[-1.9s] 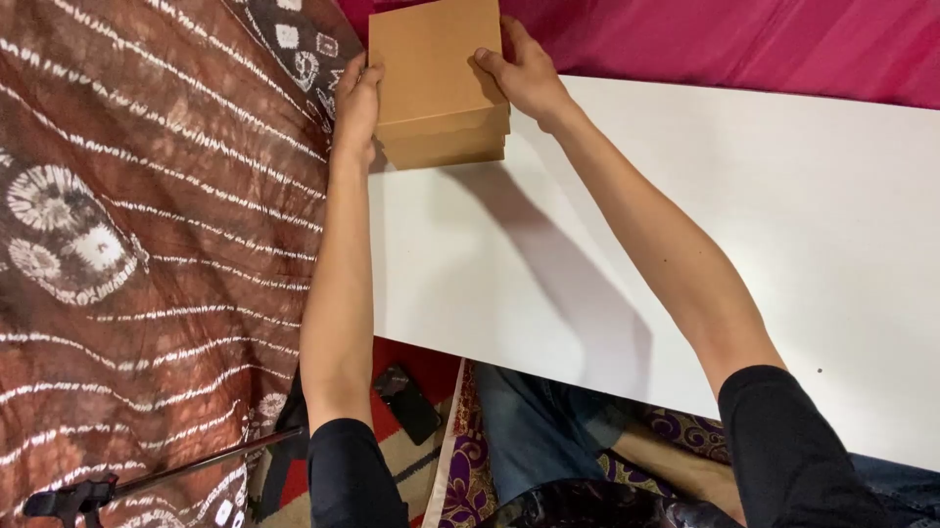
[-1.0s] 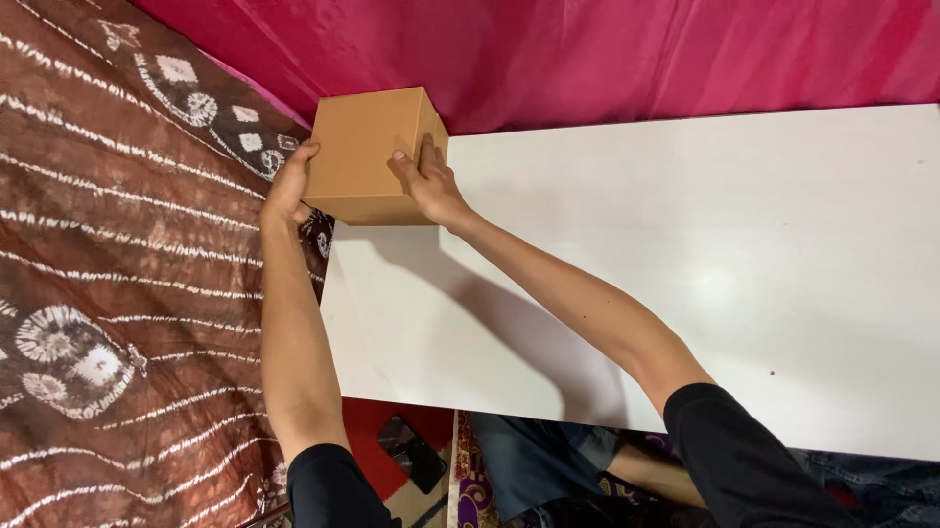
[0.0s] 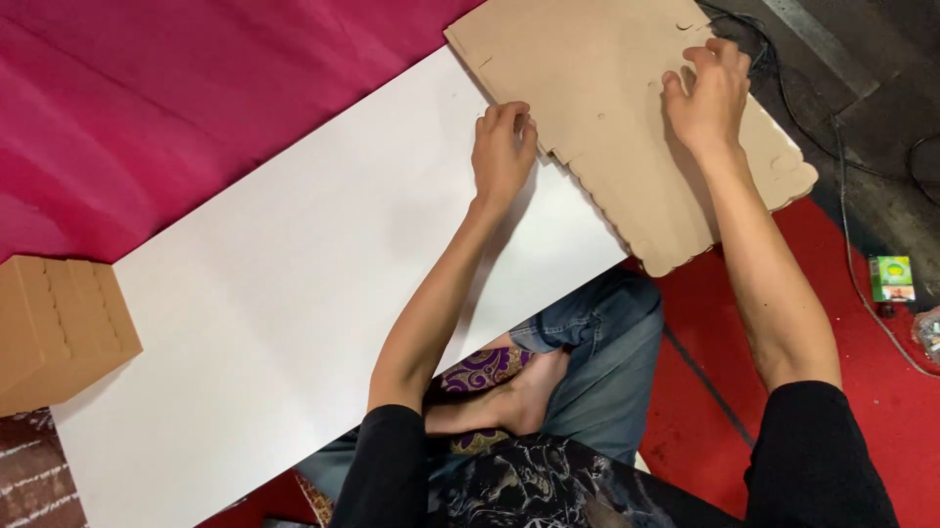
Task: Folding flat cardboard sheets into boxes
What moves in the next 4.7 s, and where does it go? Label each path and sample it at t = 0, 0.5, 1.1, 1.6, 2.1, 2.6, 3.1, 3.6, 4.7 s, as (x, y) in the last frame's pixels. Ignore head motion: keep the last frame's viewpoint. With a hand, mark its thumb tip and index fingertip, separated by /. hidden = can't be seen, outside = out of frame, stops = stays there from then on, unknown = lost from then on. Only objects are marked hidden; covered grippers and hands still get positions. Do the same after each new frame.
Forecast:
flat die-cut cardboard sheet: (624, 110) (615, 114) (609, 122) (605, 135) (551, 167) (440, 241) (363, 294) (367, 271) (350, 274)
left hand: (525, 125)/(529, 113) (540, 146)/(531, 132) (545, 167)/(528, 166) (561, 194)/(530, 176) (487, 214)/(472, 181) (369, 246)/(370, 228) (301, 281)/(302, 260) (295, 251)/(291, 218) (297, 302)/(262, 269)
right hand: (671, 73)/(686, 53) (665, 84)/(695, 59) (693, 66)/(689, 81) (664, 99)/(690, 64) (624, 163)/(619, 147) (500, 290)/(488, 270) (425, 319)/(414, 300) (415, 242)/(415, 195) (375, 259)/(395, 192)

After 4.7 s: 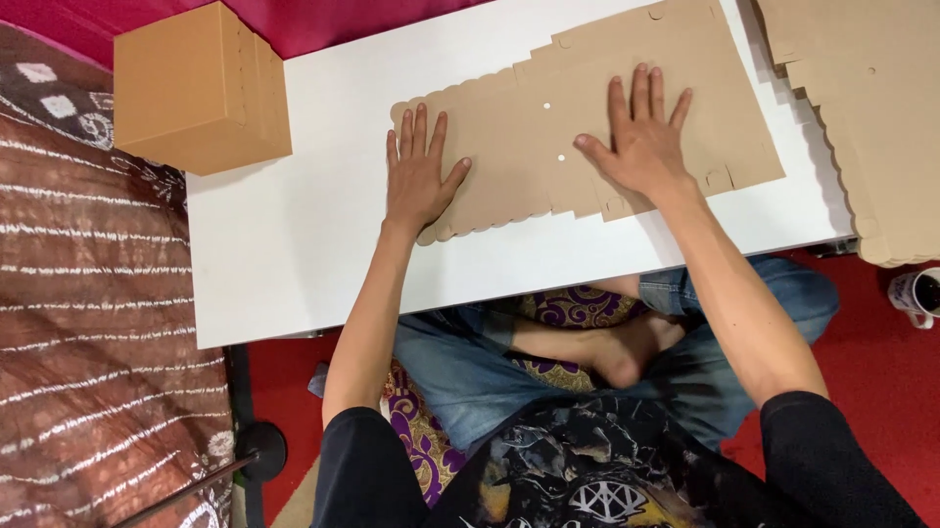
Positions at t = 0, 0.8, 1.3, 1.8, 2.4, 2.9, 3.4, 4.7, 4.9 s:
flat die-cut cardboard sheet: (580, 126) (579, 124) (549, 146) (536, 176) (528, 120) (539, 153) (540, 147) (579, 149) (573, 141)
left hand: (466, 158)/(443, 112) (465, 161)/(442, 119) (464, 246)/(432, 225) (512, 279)/(507, 246) (527, 220)/(517, 180) (539, 264)/(527, 222) (536, 249)/(525, 207) (486, 223)/(498, 186) (469, 209)/(470, 174)
right hand: (576, 136)/(616, 76) (465, 192)/(469, 131) (482, 215)/(476, 156) (514, 249)/(479, 196) (523, 174)/(511, 130) (535, 218)/(526, 174) (533, 203)/(524, 158) (532, 203)/(548, 165) (527, 192)/(533, 145)

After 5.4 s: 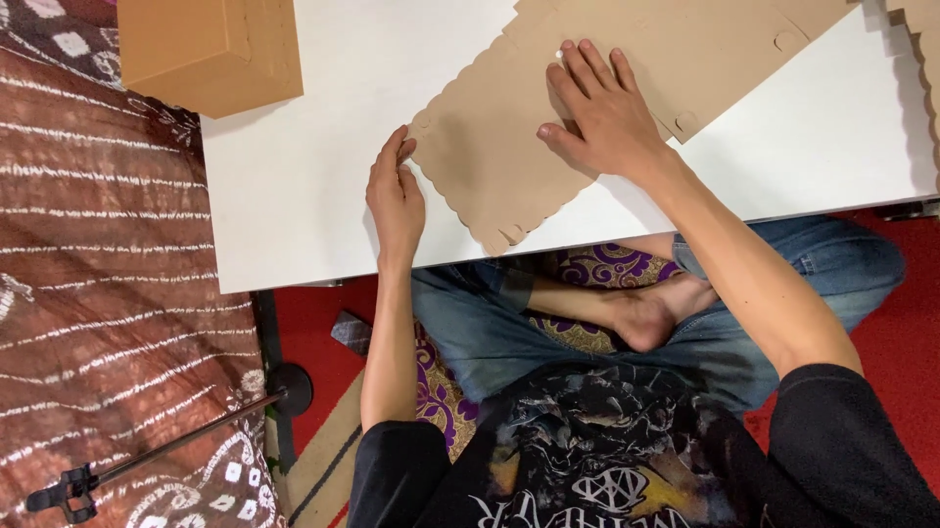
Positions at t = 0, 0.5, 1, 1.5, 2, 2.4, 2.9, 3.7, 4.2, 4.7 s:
flat die-cut cardboard sheet: (602, 70) (597, 77) (594, 77) (582, 72) (577, 73) (581, 78) (586, 66) (587, 70) (590, 71) (583, 66)
left hand: (395, 175)/(403, 131) (431, 154)/(432, 118) (404, 165)/(426, 130) (421, 146)/(428, 137) (421, 144)/(427, 140) (417, 143)/(425, 138) (403, 134)/(418, 113) (499, 221)/(461, 177) (439, 147)/(428, 109) (415, 112)/(425, 103)
right hand: (542, 126)/(552, 68) (537, 131)/(547, 74) (418, 192)/(418, 126) (420, 234)/(422, 161) (466, 292)/(462, 216) (468, 288)/(467, 215) (419, 202)/(421, 134) (468, 275)/(457, 212) (467, 270)/(457, 206) (413, 206)/(413, 138)

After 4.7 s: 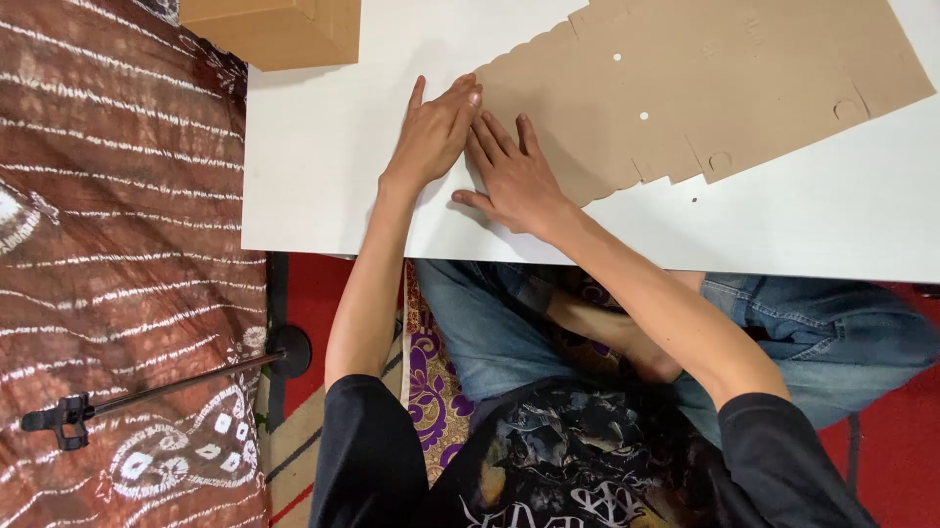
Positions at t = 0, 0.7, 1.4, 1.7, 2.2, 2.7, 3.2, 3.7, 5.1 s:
left hand: (474, 98)/(483, 90) (475, 129)/(477, 88) (486, 164)/(488, 123) (453, 110)/(474, 93) (449, 106)/(477, 90) (453, 113)/(473, 91) (448, 113)/(474, 92) (454, 114)/(475, 91) (471, 100)/(472, 98)
right hand: (452, 193)/(464, 124) (483, 262)/(491, 192) (485, 270)/(489, 195) (488, 267)/(489, 196) (462, 189)/(453, 120) (502, 294)/(483, 217) (460, 205)/(455, 138) (462, 237)/(467, 163) (472, 266)/(483, 195)

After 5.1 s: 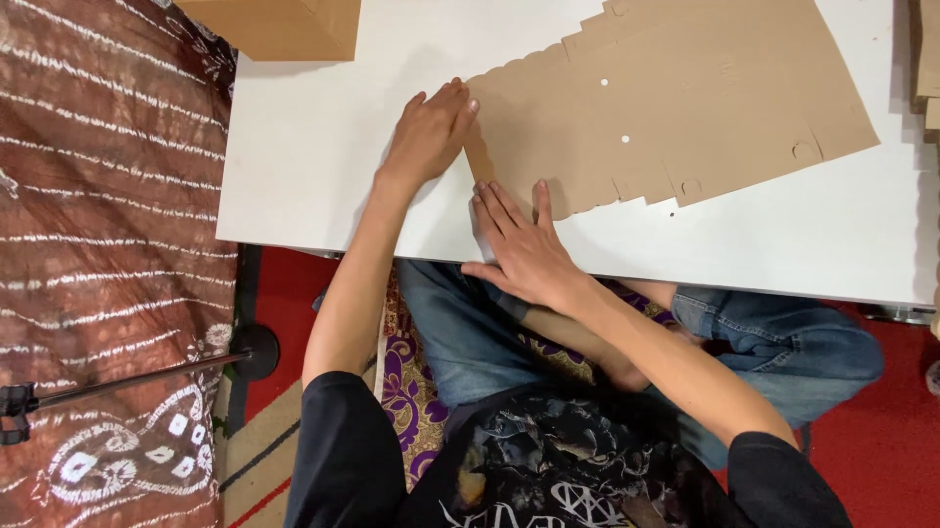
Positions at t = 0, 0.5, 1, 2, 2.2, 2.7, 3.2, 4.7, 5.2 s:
left hand: (469, 106)/(469, 104) (471, 103)/(469, 82) (495, 142)/(468, 91) (485, 96)/(480, 88) (479, 81)/(466, 117) (490, 98)/(479, 100) (505, 209)/(498, 176) (468, 99)/(470, 84) (484, 203)/(493, 159)
right hand: (461, 268)/(476, 198) (436, 192)/(448, 120) (462, 259)/(479, 187) (451, 232)/(472, 169) (436, 184)/(453, 118) (452, 247)/(473, 175) (478, 276)/(480, 210) (448, 241)/(470, 171) (475, 282)/(479, 212)

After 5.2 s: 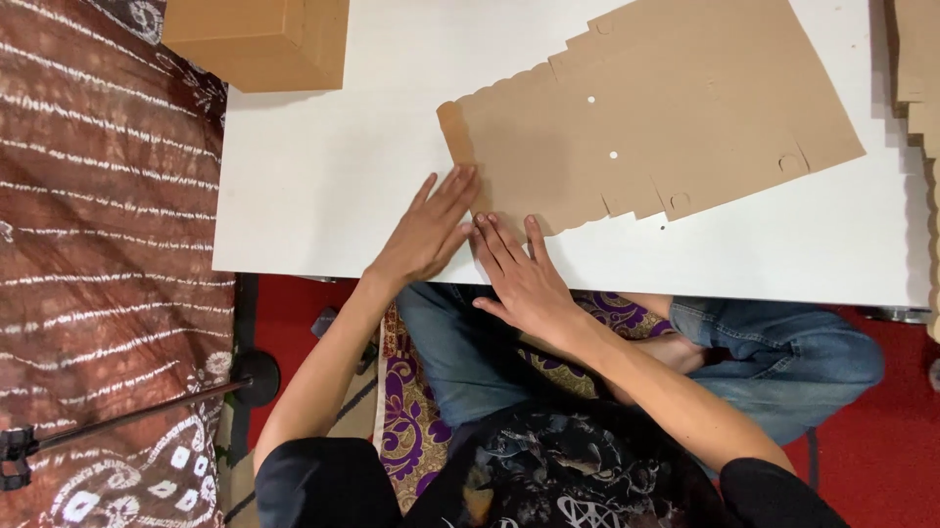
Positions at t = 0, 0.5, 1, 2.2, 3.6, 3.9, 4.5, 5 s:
left hand: (477, 224)/(484, 180) (463, 169)/(469, 136) (436, 121)/(463, 119) (477, 238)/(487, 191) (449, 135)/(465, 118) (484, 212)/(490, 186) (453, 122)/(463, 117) (437, 118)/(459, 119)
right hand: (471, 302)/(472, 233) (479, 299)/(472, 234) (440, 226)/(455, 163) (478, 293)/(470, 229) (469, 304)/(469, 226) (477, 294)/(471, 229) (459, 286)/(468, 222) (431, 204)/(450, 146)

